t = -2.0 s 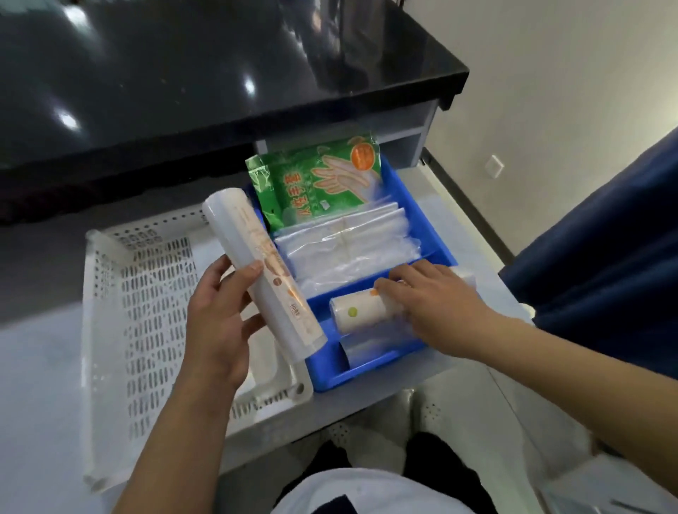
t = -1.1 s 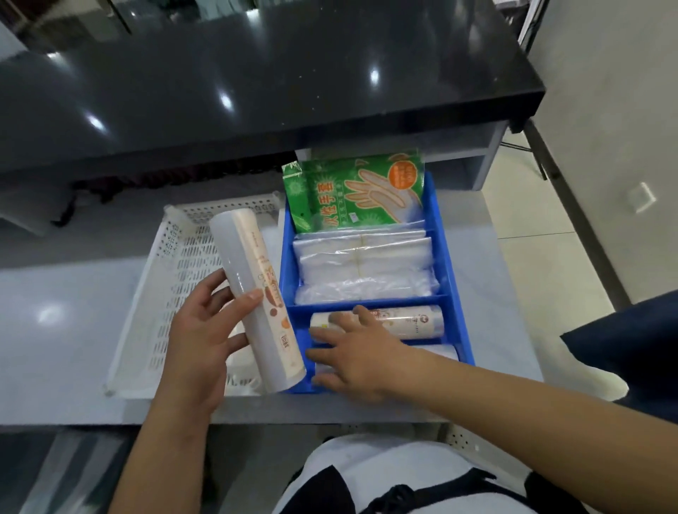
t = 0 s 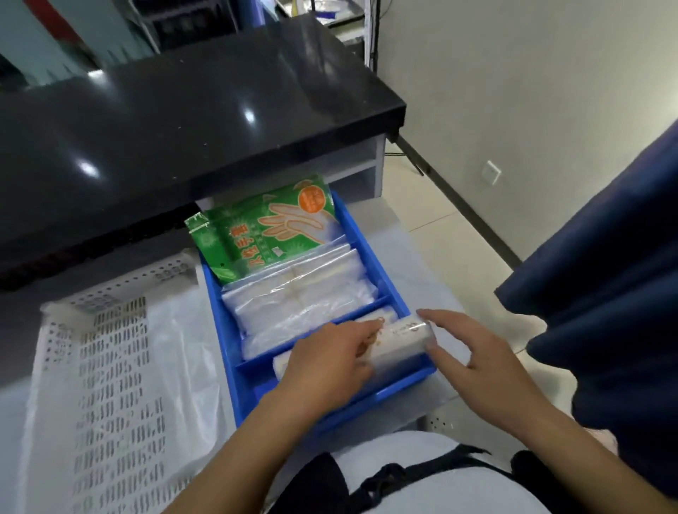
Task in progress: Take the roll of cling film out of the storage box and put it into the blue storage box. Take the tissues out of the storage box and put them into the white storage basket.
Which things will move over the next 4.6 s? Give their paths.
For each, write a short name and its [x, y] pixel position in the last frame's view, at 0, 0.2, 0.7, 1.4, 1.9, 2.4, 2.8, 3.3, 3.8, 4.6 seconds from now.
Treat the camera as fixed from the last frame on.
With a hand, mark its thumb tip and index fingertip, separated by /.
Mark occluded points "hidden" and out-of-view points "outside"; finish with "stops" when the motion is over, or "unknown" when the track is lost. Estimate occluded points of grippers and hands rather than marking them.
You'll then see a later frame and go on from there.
cling film roll with orange label: [371, 352] [371, 356] [356, 350] [346, 350] [344, 346] [344, 346] hidden hidden hidden hidden
left hand: [371, 361]/[386, 316] [370, 365]/[379, 315] [363, 361]/[369, 317] [373, 396]/[326, 347] [379, 407]/[330, 345] outside outside outside outside outside
right hand: [426, 343]/[415, 312] [424, 356]/[412, 314] [411, 355]/[396, 321] [412, 387]/[390, 340] [394, 358]/[384, 338] outside outside outside outside outside

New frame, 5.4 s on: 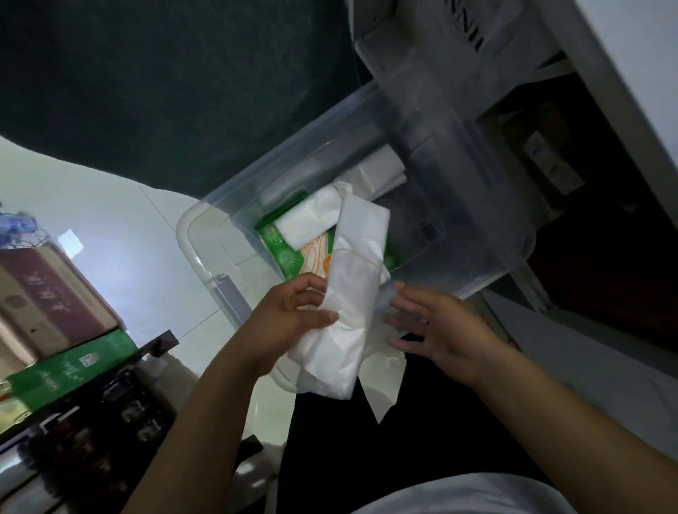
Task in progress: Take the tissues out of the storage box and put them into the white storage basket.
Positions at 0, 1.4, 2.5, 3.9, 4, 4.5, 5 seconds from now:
banded white tissue bundle: [347, 291] [455, 301] [572, 304] outside outside outside outside
thicker banded white tissue bundle: [340, 198] [339, 195] [337, 341] outside outside outside outside
left hand: [341, 319]/[334, 295] [339, 207]/[346, 183] [339, 367]/[313, 303] outside outside outside outside
right hand: [391, 290]/[389, 286] [464, 301]/[466, 291] [599, 338]/[608, 320] unknown

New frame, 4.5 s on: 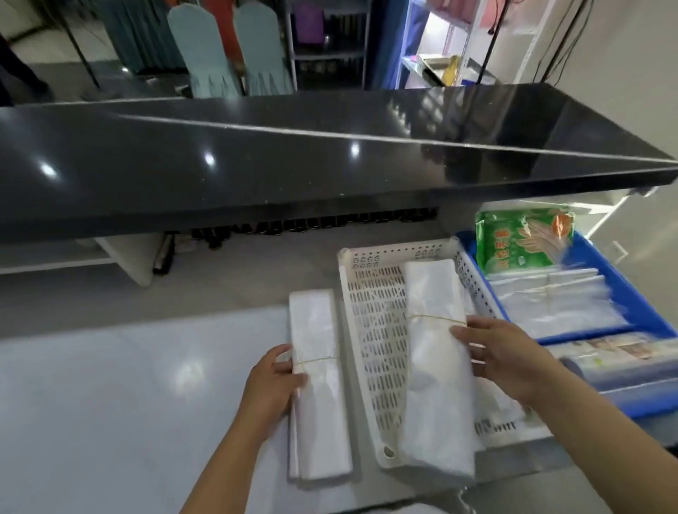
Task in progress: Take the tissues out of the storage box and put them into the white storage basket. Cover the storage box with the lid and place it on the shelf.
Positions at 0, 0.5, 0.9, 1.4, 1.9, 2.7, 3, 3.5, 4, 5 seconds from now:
banded white tissue bundle: [436, 358] [387, 349] [387, 354] [389, 353] hidden hidden hidden hidden hidden hidden
thicker banded white tissue bundle: [319, 379] [319, 380] [323, 378] [301, 382] [406, 351] [385, 351] [382, 351] [389, 346] hidden hidden
left hand: [303, 381]/[300, 349] [306, 377]/[295, 344] [330, 375]/[308, 348] [299, 385]/[294, 359] [395, 345]/[387, 312] [372, 406]/[364, 364] [367, 408]/[359, 364] [362, 416]/[341, 383] outside outside
right hand: [449, 334]/[442, 331] [390, 357]/[396, 307] [390, 359]/[370, 336] [387, 337]/[382, 318] [424, 341]/[417, 298] [382, 356]/[391, 318] [381, 355]/[387, 325] [387, 357]/[390, 326] outside outside

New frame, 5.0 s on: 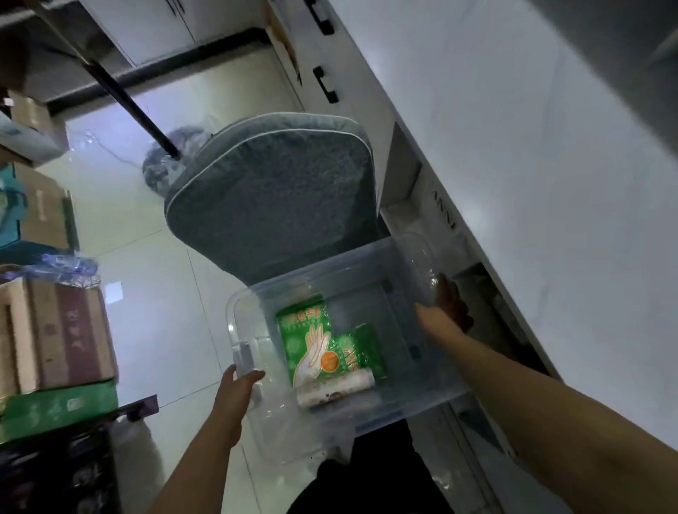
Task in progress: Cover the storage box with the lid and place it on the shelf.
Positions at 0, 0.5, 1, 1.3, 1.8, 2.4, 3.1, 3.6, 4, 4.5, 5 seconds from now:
clear plastic storage box: [344, 344] [339, 372] outside outside outside hidden hidden hidden hidden hidden hidden
left hand: [262, 375]/[240, 364] [239, 361]/[238, 369] [238, 388]/[248, 401] outside outside unknown
right hand: [412, 305]/[441, 274] [435, 318]/[437, 319] outside outside unknown

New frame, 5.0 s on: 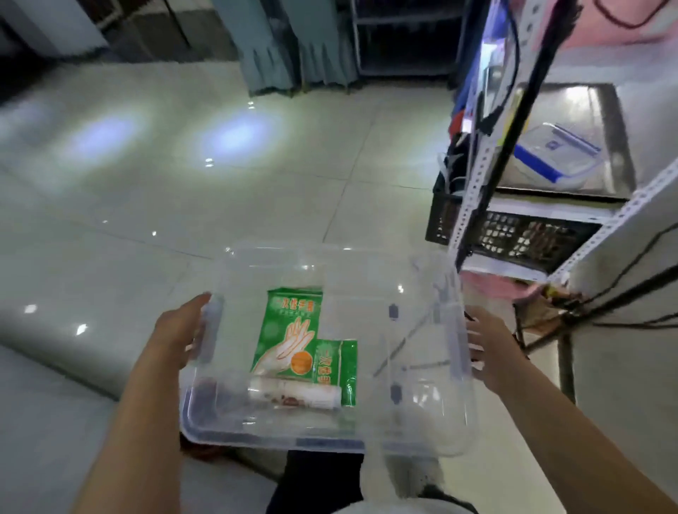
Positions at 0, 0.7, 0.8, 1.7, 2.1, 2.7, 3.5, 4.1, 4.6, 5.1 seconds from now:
clear plastic storage box: [331, 350] [318, 189] [328, 172] [381, 119] [392, 128] [411, 181] [418, 187] [420, 182] stops
clear plastic lid: hidden hidden hidden [481, 131] [481, 131] [481, 131] [479, 144] [447, 133] [423, 105] [417, 133]
left hand: [215, 297]/[215, 315] [212, 129]/[216, 146] [227, 105]/[231, 122] [350, 28]/[347, 41] [400, 55]/[395, 58] [422, 123]/[422, 126] [458, 156]/[474, 151] [437, 133]/[445, 134] [435, 87]/[443, 80] [447, 116]/[457, 115]
right hand: [456, 310]/[448, 324] [360, 98]/[357, 110] [368, 85]/[363, 94] [421, 72]/[416, 75] [407, 104]/[404, 112] [415, 167]/[413, 172] [416, 183]/[414, 183] [417, 178]/[423, 185] [419, 143]/[427, 143] [418, 162]/[425, 166]

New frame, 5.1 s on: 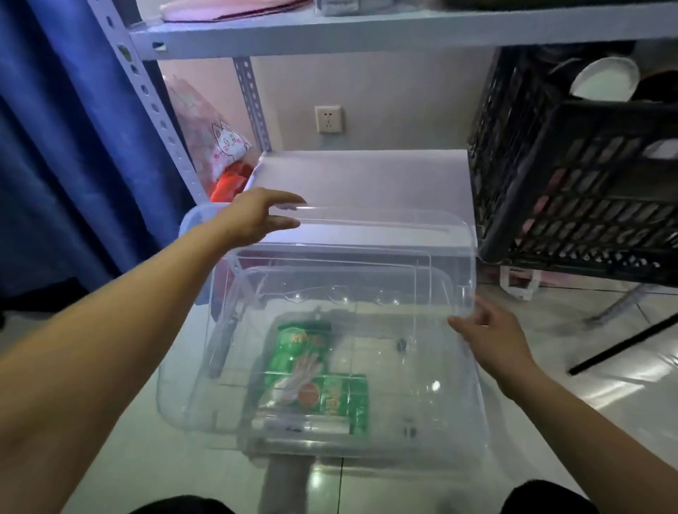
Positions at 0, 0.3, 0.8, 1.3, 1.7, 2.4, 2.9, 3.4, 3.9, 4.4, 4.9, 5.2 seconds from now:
clear plastic storage box: [344, 366] [344, 366] [344, 366] [344, 366] [344, 366] [338, 375] [340, 376] [334, 283] [359, 230] [361, 217] [364, 174] [363, 168]
clear plastic lid: [323, 323] [341, 345] [337, 362] [340, 359] [340, 359] [338, 362] [340, 340] [346, 220] [365, 180] [366, 166] [366, 102] [366, 102]
left hand: [299, 223]/[300, 202] [283, 274]/[282, 245] [226, 343]/[218, 327] [223, 359]/[215, 352] [224, 355]/[209, 346] [198, 425]/[207, 413] [186, 388]/[198, 369] [77, 304]/[125, 279] [201, 289]/[193, 225] [205, 273]/[192, 232] [252, 164]/[244, 134] [287, 185]/[266, 134]
right hand: [450, 315]/[457, 298] [457, 321]/[463, 314] [455, 375]/[466, 368] [450, 364]/[462, 357] [451, 360]/[463, 351] [464, 436]/[464, 413] [484, 382]/[474, 359] [615, 328]/[560, 248] [513, 308]/[534, 223] [497, 279]/[495, 241] [477, 170]/[474, 136] [429, 210]/[457, 138]

